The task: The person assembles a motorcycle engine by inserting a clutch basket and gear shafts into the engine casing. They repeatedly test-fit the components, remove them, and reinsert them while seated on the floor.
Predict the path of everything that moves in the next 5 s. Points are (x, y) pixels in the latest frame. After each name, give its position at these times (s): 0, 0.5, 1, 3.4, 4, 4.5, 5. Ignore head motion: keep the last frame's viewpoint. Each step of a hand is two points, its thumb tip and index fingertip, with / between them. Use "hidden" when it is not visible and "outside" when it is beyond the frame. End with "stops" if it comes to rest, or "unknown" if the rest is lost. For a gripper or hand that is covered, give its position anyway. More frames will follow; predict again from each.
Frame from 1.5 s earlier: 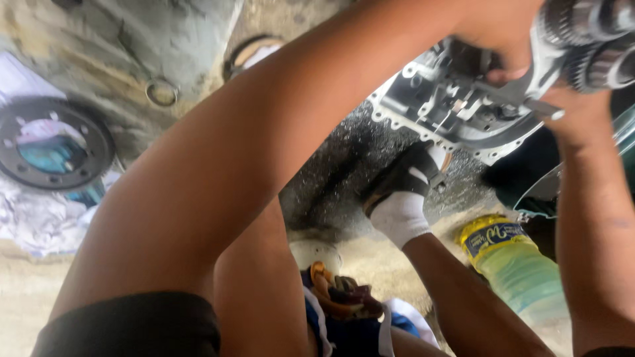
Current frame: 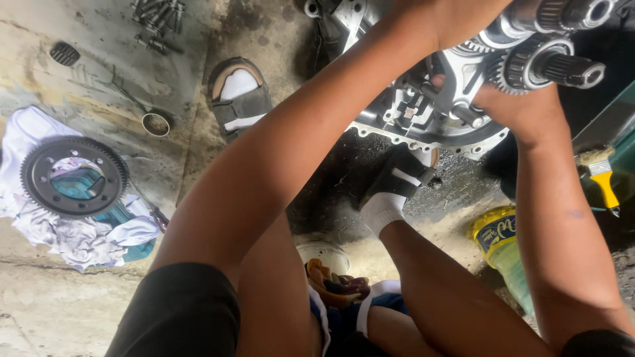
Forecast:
steel gear shaft assembly with shift forks: (521, 48) (507, 52) (519, 61) (517, 59) (511, 58) (509, 61) (484, 55)
right hand: (457, 88)/(469, 53) (467, 92)/(480, 46) (613, 34)/(542, 39) (473, 86)/(554, 74) (474, 96)/(545, 46) (453, 106)/(536, 16) (445, 87)/(520, 21)

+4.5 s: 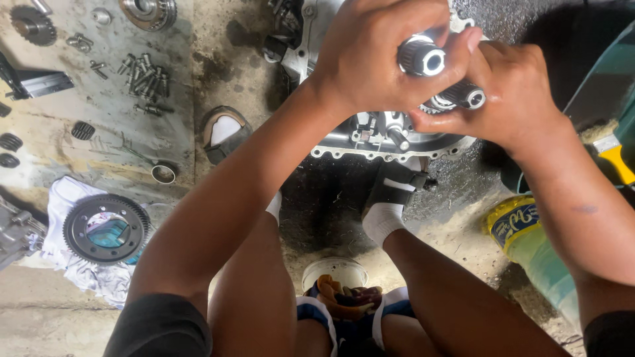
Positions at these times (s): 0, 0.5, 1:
steel gear shaft assembly with shift forks: (432, 79) (408, 78) (371, 73)
left hand: (472, 40)/(435, 42) (416, 45)/(411, 38) (362, 13)/(358, 11)
right hand: (405, 121)/(455, 32) (384, 109)/(433, 43) (501, 136)/(502, 132)

